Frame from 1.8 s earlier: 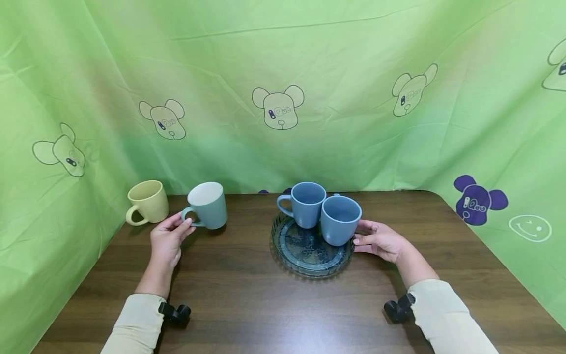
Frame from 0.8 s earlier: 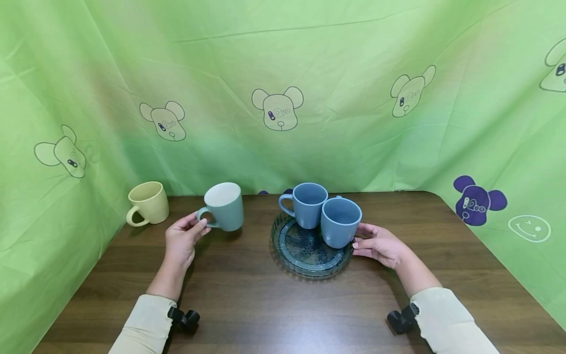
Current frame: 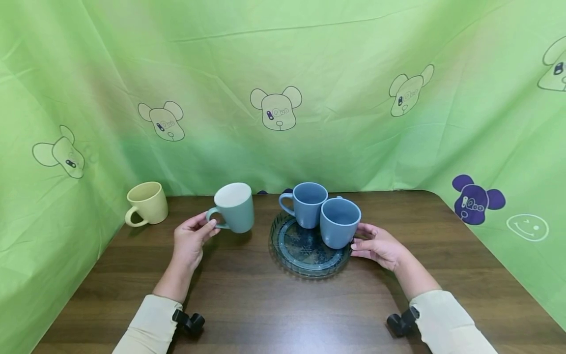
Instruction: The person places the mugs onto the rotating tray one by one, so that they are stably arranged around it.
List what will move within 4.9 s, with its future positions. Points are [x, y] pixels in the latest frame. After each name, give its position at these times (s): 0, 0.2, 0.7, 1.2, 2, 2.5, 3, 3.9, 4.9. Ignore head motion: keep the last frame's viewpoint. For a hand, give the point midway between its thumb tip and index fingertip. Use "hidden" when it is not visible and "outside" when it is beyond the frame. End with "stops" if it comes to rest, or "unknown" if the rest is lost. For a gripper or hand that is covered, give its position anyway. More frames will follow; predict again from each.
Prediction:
teal mug with white interior: [235, 207] [237, 208] [244, 209] [251, 209] [261, 208] [271, 209] [280, 210] [287, 217] [289, 214]
blue mug: [310, 206] [310, 206] [311, 205] [312, 205] [314, 205] [316, 204] [317, 205] [318, 204] [322, 204]
left hand: [228, 217] [231, 217] [237, 218] [245, 217] [254, 216] [264, 217] [275, 220] [286, 231] [286, 224]
right hand: [368, 235] [368, 236] [367, 238] [367, 240] [368, 240] [368, 241] [368, 242] [368, 244] [368, 247]

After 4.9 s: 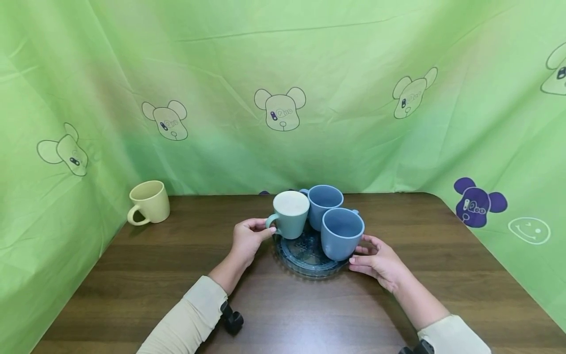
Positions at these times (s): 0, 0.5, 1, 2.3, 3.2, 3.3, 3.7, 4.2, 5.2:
blue mug: [324, 205] [326, 205] [326, 205] [326, 205] [326, 205] [326, 205] [328, 204] [331, 205] [335, 207]
left hand: [288, 225] [288, 225] [282, 223] [249, 225] [220, 221] [218, 221] [205, 220] [195, 221] [176, 219]
right hand: [369, 248] [372, 244] [375, 237] [375, 223] [366, 225] [366, 226] [366, 231] [367, 235] [372, 243]

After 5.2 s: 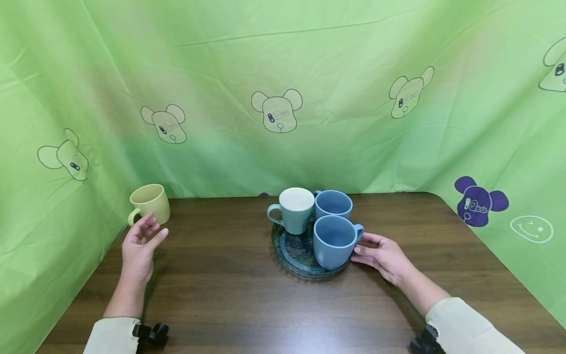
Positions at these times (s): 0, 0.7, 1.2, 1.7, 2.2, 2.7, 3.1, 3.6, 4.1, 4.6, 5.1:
yellow mug: [150, 204] [150, 204] [150, 204] [150, 204] [151, 205] [150, 205] [150, 205] [153, 207] [162, 206] [172, 204] [183, 205]
blue mug: [334, 242] [333, 242] [330, 244] [330, 244] [328, 245] [329, 245] [329, 245] [329, 245] [328, 244] [326, 245] [323, 245]
left hand: [175, 222] [158, 222] [151, 219] [151, 223] [150, 216] [151, 216] [153, 217] [155, 221] [162, 221] [170, 219] [178, 220]
right hand: [370, 243] [370, 244] [370, 246] [369, 247] [370, 248] [371, 246] [369, 238] [367, 232] [367, 233] stops

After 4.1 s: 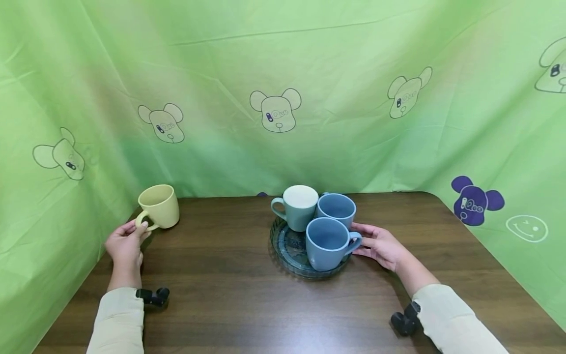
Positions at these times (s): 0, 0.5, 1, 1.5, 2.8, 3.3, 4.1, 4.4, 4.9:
teal mug with white interior: [300, 207] [302, 207] [303, 205] [305, 204] [308, 203] [309, 203] [310, 203] stops
yellow mug: [160, 206] [170, 204] [181, 205] [189, 209] [206, 209] [217, 211] [234, 212] [239, 212] [246, 212]
blue mug: [337, 211] [338, 213] [339, 213] [340, 214] [341, 218] [340, 218] [341, 220] [341, 221] [342, 225]
blue mug: [326, 244] [325, 244] [322, 245] [321, 245] [318, 244] [317, 245] [315, 245] [314, 245] [310, 245]
left hand: [160, 221] [168, 219] [176, 220] [183, 222] [198, 221] [208, 223] [224, 225] [229, 225] [237, 225]
right hand: [365, 232] [366, 235] [366, 236] [365, 238] [366, 242] [368, 241] [368, 244] stops

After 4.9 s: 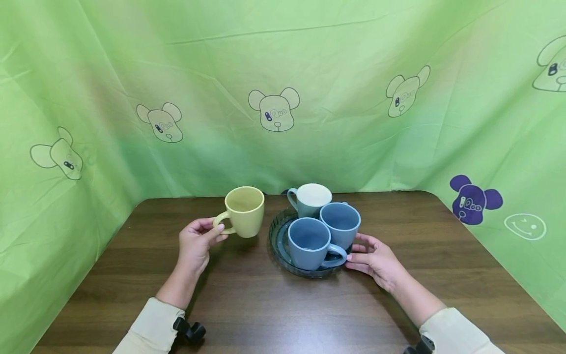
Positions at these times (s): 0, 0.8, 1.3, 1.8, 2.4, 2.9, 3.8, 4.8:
yellow mug: [245, 211] [253, 211] [257, 211] [263, 211] [272, 208] [281, 206] [288, 211] [286, 211]
left hand: [236, 224] [243, 223] [247, 223] [253, 223] [265, 222] [276, 223] [292, 234] [276, 235]

